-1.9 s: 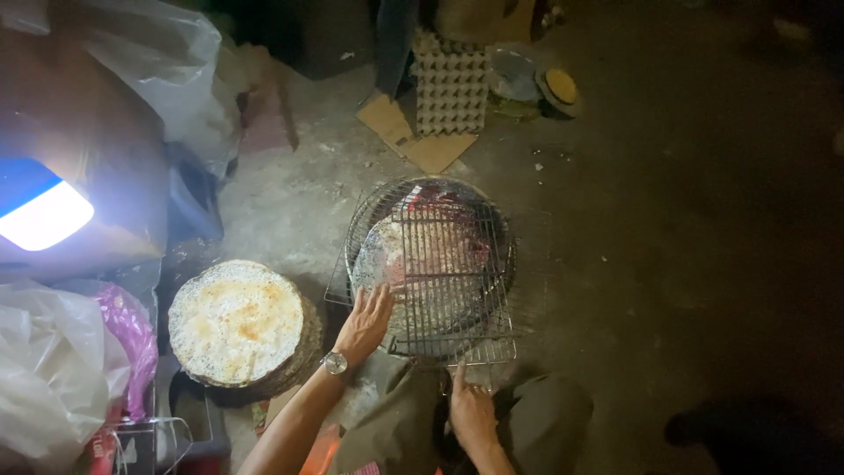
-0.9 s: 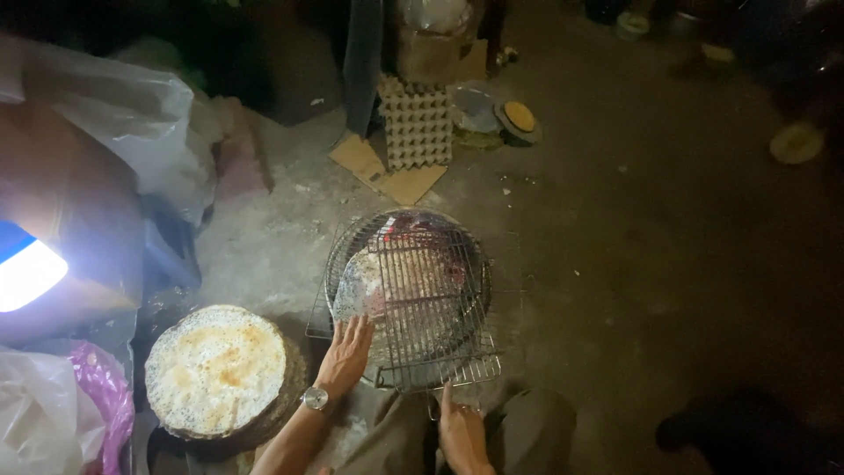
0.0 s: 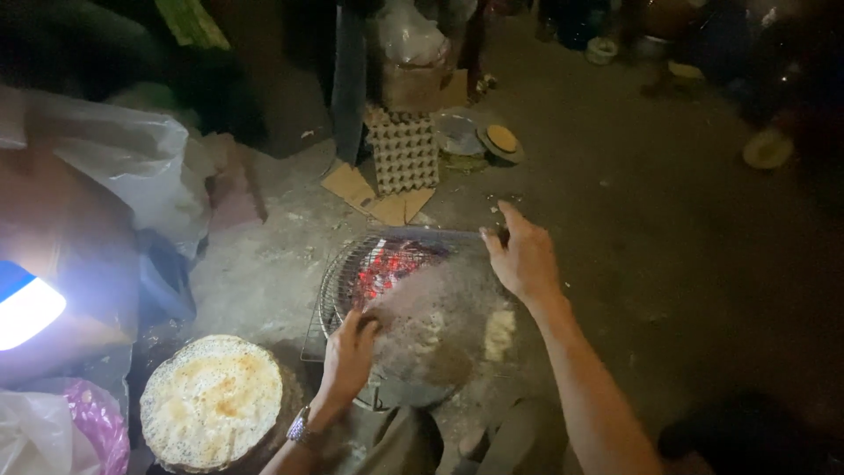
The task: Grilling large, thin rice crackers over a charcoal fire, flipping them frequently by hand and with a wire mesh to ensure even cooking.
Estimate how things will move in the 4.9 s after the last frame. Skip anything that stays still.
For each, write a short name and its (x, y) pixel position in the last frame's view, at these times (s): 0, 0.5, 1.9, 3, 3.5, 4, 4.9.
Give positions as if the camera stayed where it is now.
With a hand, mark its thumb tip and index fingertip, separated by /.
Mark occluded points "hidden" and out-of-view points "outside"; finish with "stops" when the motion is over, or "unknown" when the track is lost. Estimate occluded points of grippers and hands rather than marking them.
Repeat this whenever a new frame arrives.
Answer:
rectangular wire mesh with handle: (442, 240) (420, 293) (425, 323) stops
large thin round rice cracker: (433, 323) (394, 305) stops
left hand: (372, 329)/(370, 321) (332, 322)/(336, 322) (339, 387)/(336, 375) unknown
right hand: (488, 235)/(504, 205) (459, 348)/(467, 310) (442, 441)/(444, 401) (439, 442)/(445, 403) (442, 438)/(445, 400) (453, 439)/(441, 397) (446, 428)/(443, 393)

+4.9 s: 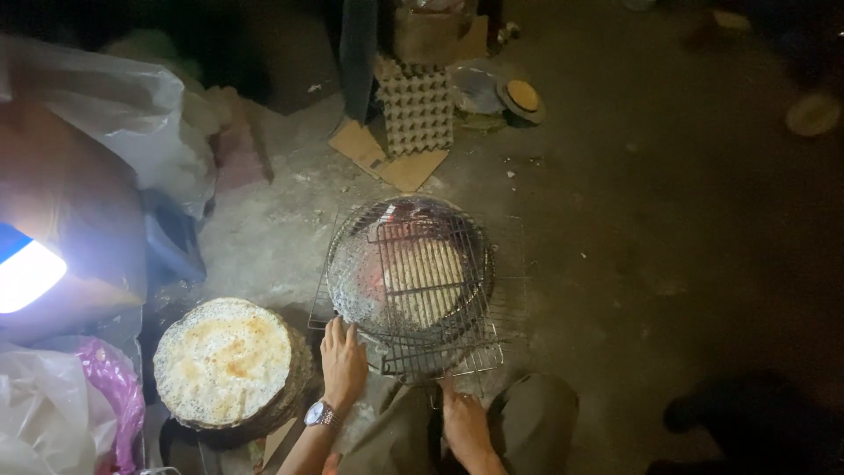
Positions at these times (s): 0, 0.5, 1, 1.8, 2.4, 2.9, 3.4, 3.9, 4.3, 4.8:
rectangular wire mesh with handle: (437, 296) (433, 299) (433, 300) (432, 301) (432, 302) (432, 301) (432, 301) (431, 303) (431, 301) (466, 248)
large thin round rice cracker: (397, 276) (397, 276) (397, 276) (397, 276) (397, 276) (397, 276) (397, 276) (397, 276) (392, 281) (419, 261)
left hand: (362, 347)/(353, 324) (363, 347)/(357, 319) (365, 345)/(358, 315) (362, 343)/(358, 318) (361, 343)/(360, 318) (358, 343)/(360, 317) (356, 344)/(361, 315) (358, 343)/(362, 315) (353, 338)/(364, 310) (387, 293)/(392, 289)
right hand: (452, 405)/(449, 371) (450, 409)/(449, 375) (450, 412)/(450, 377) (451, 412)/(449, 379) (451, 414)/(448, 380) (451, 416)/(448, 381) (450, 416)/(447, 380) (448, 416)/(446, 380) (454, 416)/(449, 378) (507, 288)/(524, 251)

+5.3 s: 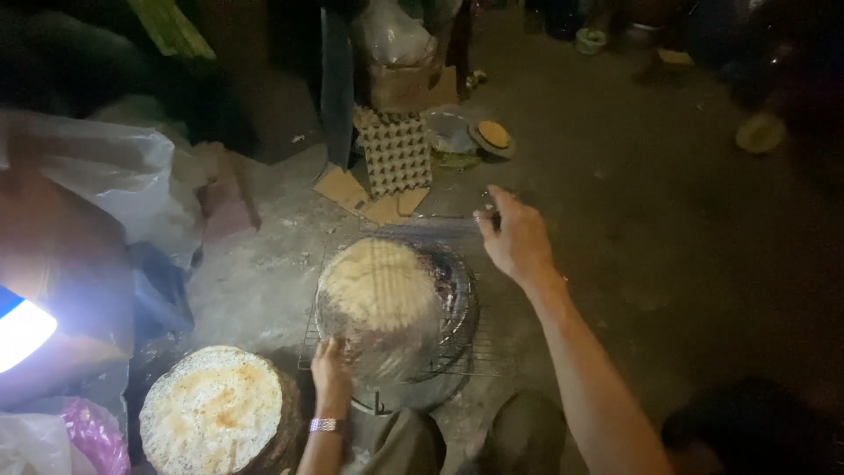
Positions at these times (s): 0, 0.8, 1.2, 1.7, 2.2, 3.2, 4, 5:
rectangular wire mesh with handle: (425, 230) (419, 322) (421, 325) stops
large thin round rice cracker: (378, 306) (386, 321) stops
left hand: (339, 364)/(343, 337) (393, 416)/(389, 397) (367, 399)/(377, 399) (355, 401)/(355, 393) (353, 395)/(347, 381) (365, 390)/(348, 356) stops
right hand: (480, 218)/(493, 188) (432, 435)/(431, 398) (434, 437)/(431, 403) (433, 437)/(431, 404) (432, 435)/(431, 400) (432, 443)/(431, 406) stops

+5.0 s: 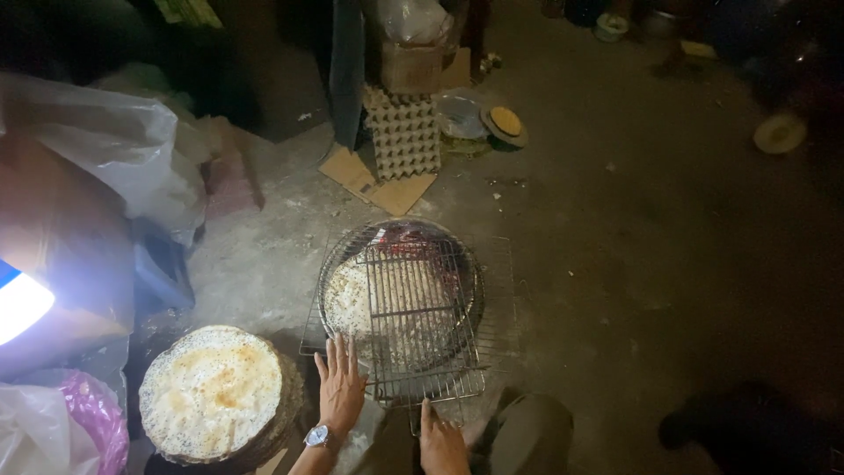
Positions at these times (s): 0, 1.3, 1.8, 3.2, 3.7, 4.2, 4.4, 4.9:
rectangular wire mesh with handle: (421, 319) (420, 271) (429, 218) (431, 318) stops
large thin round rice cracker: (388, 314) (390, 284) (417, 311) (398, 311) stops
left hand: (365, 377)/(350, 340) (384, 316)/(384, 319) (364, 277)/(367, 284) (335, 416)/(334, 408) unknown
right hand: (428, 435)/(429, 400) (463, 336)/(474, 293) (478, 216)/(495, 173) (437, 439)/(445, 397) (439, 434)/(447, 394) (438, 436)/(443, 398) (434, 434)/(442, 401) (446, 430)/(446, 401)

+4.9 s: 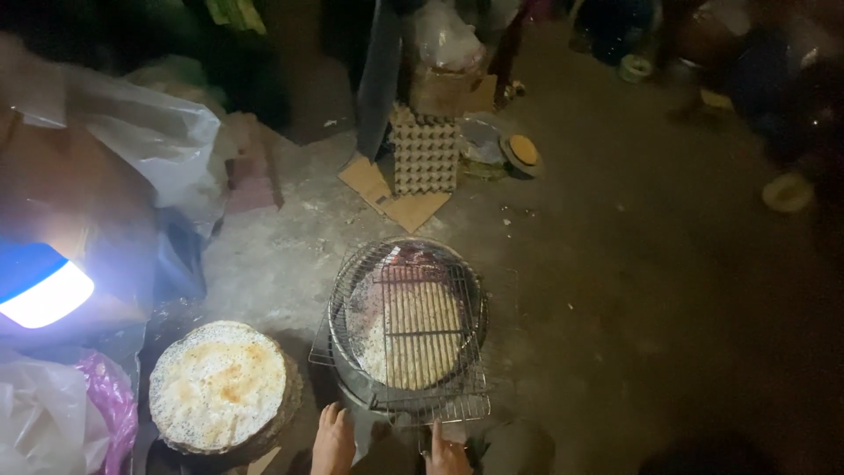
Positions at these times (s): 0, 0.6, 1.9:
left hand: (351, 425)/(349, 411) (371, 413)/(356, 376) (374, 410)/(361, 370)

